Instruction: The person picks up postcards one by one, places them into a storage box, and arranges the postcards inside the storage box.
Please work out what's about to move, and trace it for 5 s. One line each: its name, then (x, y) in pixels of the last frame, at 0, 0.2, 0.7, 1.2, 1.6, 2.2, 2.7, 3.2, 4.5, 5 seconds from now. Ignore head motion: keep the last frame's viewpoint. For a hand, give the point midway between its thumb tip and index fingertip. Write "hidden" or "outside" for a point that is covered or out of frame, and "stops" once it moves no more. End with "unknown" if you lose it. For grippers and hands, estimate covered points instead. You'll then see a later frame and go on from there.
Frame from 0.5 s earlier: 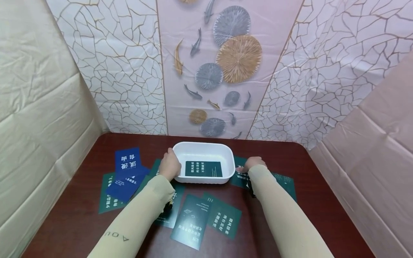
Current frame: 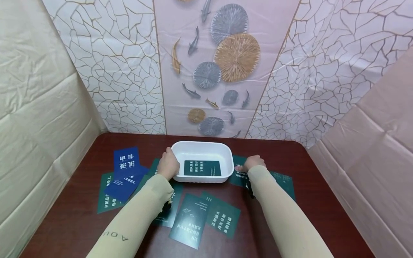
dark green postcard with four lines of white text: (244, 173) (244, 173) (246, 171) (250, 167) (255, 163) (254, 146) (234, 139) (209, 149) (203, 165) (202, 167)
right hand: (249, 164) (249, 164) (251, 159) (256, 156) (260, 152) (260, 135) (240, 129) (214, 140) (203, 156) (202, 161)

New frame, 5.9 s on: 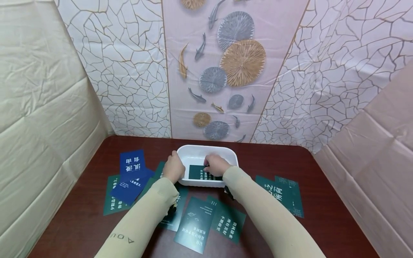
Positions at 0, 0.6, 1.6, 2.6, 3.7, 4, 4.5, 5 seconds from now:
right hand: (208, 168) (211, 158) (261, 170) (274, 187) stops

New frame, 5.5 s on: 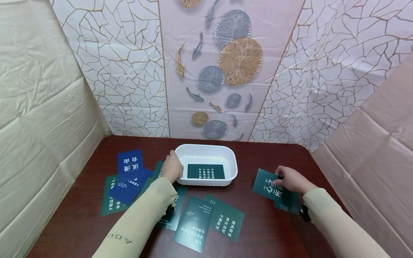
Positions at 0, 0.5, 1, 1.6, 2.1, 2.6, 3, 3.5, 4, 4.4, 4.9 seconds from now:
dark green postcard with large characters 心之所向: (272, 186) (276, 184) (267, 172) (243, 156) (214, 150) (207, 158) (205, 165) (205, 170) stops
right hand: (277, 180) (281, 173) (274, 161) (253, 147) (222, 140) (213, 149) (209, 154) (209, 162) (208, 165) stops

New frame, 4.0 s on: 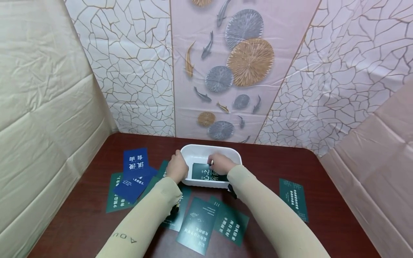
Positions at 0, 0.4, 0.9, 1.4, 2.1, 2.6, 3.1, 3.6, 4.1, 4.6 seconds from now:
right hand: (213, 166) (213, 166) (213, 167) (213, 167) (214, 164) (241, 156) (280, 174) (297, 186) (295, 195) (293, 193)

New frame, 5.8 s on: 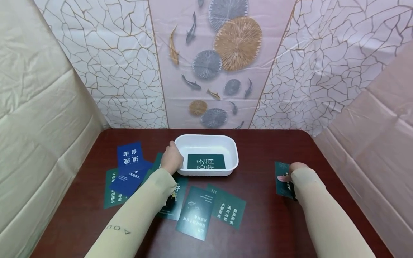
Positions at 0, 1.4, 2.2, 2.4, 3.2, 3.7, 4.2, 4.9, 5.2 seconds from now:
dark green postcard with two lines of white text: (288, 181) (285, 178) (280, 172) (280, 170) (269, 159) (258, 147) (247, 136) (221, 129) (211, 136)
right hand: (288, 177) (291, 173) (293, 159) (291, 156) (280, 143) (275, 134) (265, 124) (241, 121) (228, 126)

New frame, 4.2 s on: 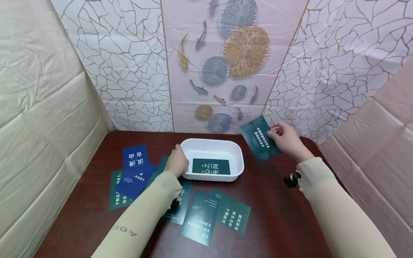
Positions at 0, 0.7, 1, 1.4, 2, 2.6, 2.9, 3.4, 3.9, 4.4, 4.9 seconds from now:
dark green postcard with two lines of white text: (261, 139) (235, 133) (223, 139) (216, 148) (211, 155) (210, 162) (209, 164) stops
right hand: (272, 130) (247, 126) (234, 131) (223, 139) (214, 144) (212, 152) (212, 155) (212, 158) stops

